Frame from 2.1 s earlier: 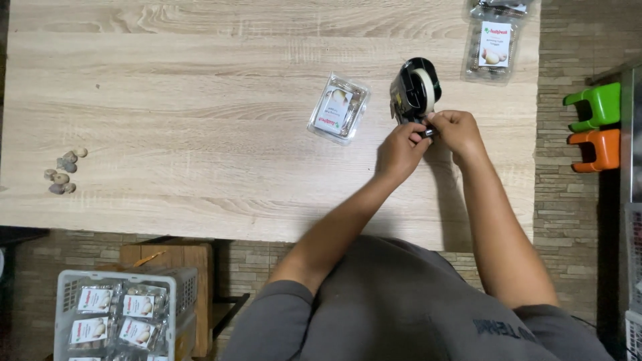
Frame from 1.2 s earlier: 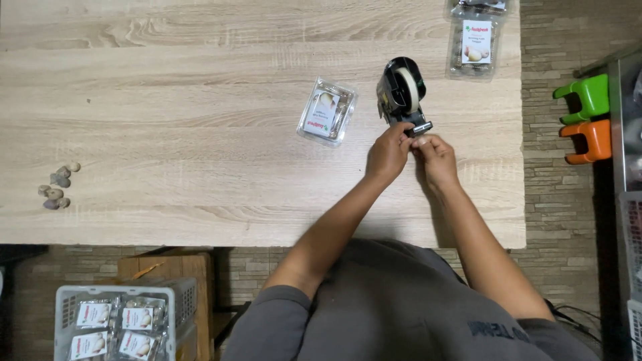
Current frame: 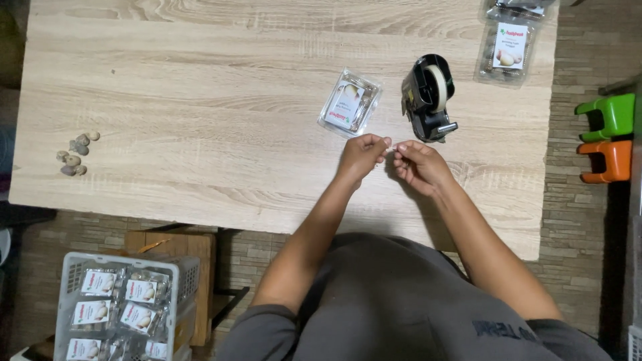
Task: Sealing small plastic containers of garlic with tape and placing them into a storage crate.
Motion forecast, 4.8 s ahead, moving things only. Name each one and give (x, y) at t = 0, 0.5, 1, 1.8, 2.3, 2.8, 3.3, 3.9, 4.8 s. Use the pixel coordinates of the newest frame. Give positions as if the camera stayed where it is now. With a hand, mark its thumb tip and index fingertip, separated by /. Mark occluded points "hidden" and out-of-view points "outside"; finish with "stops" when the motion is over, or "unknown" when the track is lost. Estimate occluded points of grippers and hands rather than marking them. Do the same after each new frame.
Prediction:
left hand: (386, 142)/(388, 146) (354, 132)/(355, 137) (360, 136)/(360, 140) (359, 136)/(359, 140) (360, 137)/(360, 141) (364, 133)/(365, 138) (382, 128)/(385, 131) (441, 141)/(435, 131) (428, 138)/(424, 146)
right hand: (402, 148)/(398, 147) (380, 127)/(379, 128) (369, 123)/(368, 126) (372, 120)/(370, 120) (366, 119)/(368, 124) (373, 126)/(372, 136) (478, 116)/(477, 111) (450, 110)/(449, 119) (428, 149)/(424, 153)

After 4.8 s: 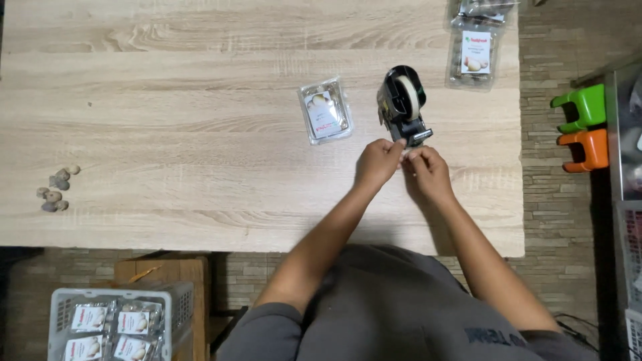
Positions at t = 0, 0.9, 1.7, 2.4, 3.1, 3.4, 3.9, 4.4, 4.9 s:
clear plastic garlic container with label: (325, 110) (325, 110) (325, 113) (329, 117) (327, 116) (325, 115) (327, 116) (322, 114) (309, 115)
left hand: (402, 144)/(401, 151) (363, 152)/(365, 154) (338, 139)/(338, 143) (335, 149)/(336, 152) (333, 147)/(335, 152) (332, 148)/(334, 152) (333, 148)/(336, 153) (311, 145)/(313, 148) (326, 139)/(326, 134)
right hand: (406, 153)/(402, 157) (380, 156)/(376, 157) (356, 140)/(352, 143) (351, 144)/(347, 146) (360, 129)/(346, 140) (354, 144)/(347, 138) (347, 136)/(348, 139) (361, 146)/(359, 149) (430, 111)/(430, 112)

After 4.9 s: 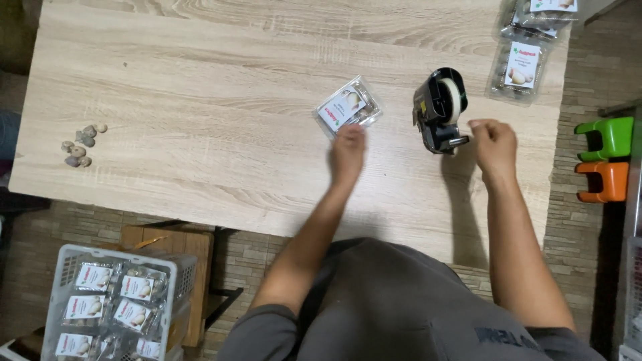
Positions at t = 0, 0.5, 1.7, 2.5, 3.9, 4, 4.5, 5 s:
left hand: (361, 135)/(361, 130) (448, 152)/(446, 141) (400, 148)/(402, 149) (338, 139)/(328, 143) (344, 141)/(345, 145) (345, 141)/(345, 145) (342, 143)/(345, 146) (347, 146)/(350, 150)
right hand: (470, 122)/(469, 123) (458, 129)/(460, 133) (411, 167)/(418, 145) (386, 139)/(383, 141) (366, 125)/(365, 124) (365, 123)/(365, 124) (369, 121)/(366, 127) (356, 141)/(358, 144)

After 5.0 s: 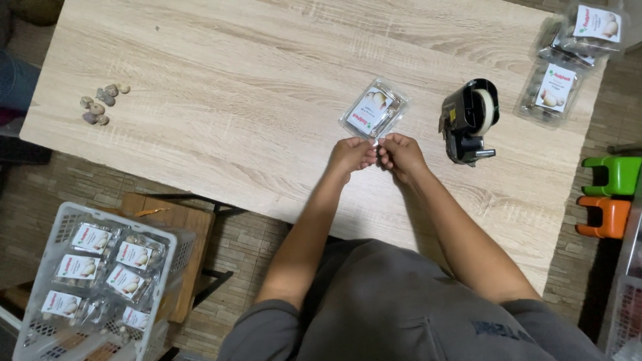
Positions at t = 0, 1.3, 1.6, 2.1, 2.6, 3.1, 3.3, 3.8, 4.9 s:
clear plastic garlic container with label: (374, 110) (376, 114) (376, 114) (378, 114) (372, 126) (313, 137) (238, 161) (119, 284) outside
left hand: (372, 143)/(375, 148) (370, 146)/(374, 150) (373, 146)/(376, 150) (373, 147)/(376, 152) (348, 145)/(347, 143) (287, 139)/(286, 136) (204, 166)/(205, 158) (116, 288)/(132, 293) outside
right hand: (380, 140)/(382, 144) (392, 131)/(382, 144) (382, 141)/(381, 144) (383, 141)/(382, 146) (405, 115)/(409, 113) (328, 131)/(329, 113) (256, 146)/(256, 142) (130, 281)/(122, 272) outside

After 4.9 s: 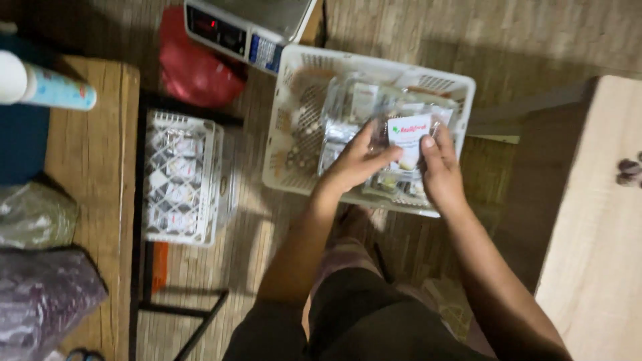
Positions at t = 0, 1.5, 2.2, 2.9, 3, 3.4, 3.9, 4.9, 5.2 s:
clear plastic garlic container with label: (409, 140) (350, 108) (350, 108) (350, 108) (350, 108) hidden hidden hidden hidden
left hand: (400, 150)/(394, 121) (333, 146)/(327, 143) (328, 150)/(319, 143) (490, 334)/(496, 329) outside outside outside outside outside
right hand: (427, 139)/(426, 115) (335, 164)/(349, 159) (354, 189)/(350, 183) (507, 352)/(501, 341) outside outside outside outside outside

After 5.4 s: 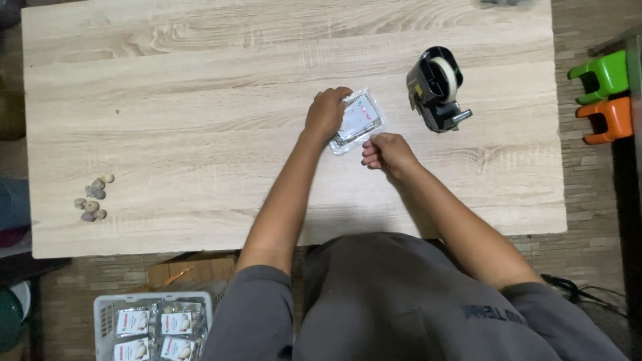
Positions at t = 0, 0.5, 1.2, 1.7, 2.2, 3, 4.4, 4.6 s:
left hand: (345, 101)/(350, 91) (442, 130)/(439, 110) (456, 129)/(450, 115) (451, 128)/(450, 112) (455, 125)/(440, 144) (409, 136)/(411, 135) (385, 102)/(386, 104) (391, 105)/(391, 105)
right hand: (372, 137)/(365, 145) (465, 94)/(461, 95) (469, 112)/(470, 122) (460, 117)/(458, 122) (441, 145)/(438, 137) (418, 135)/(413, 135) (396, 105)/(388, 108) (414, 96)/(389, 103)

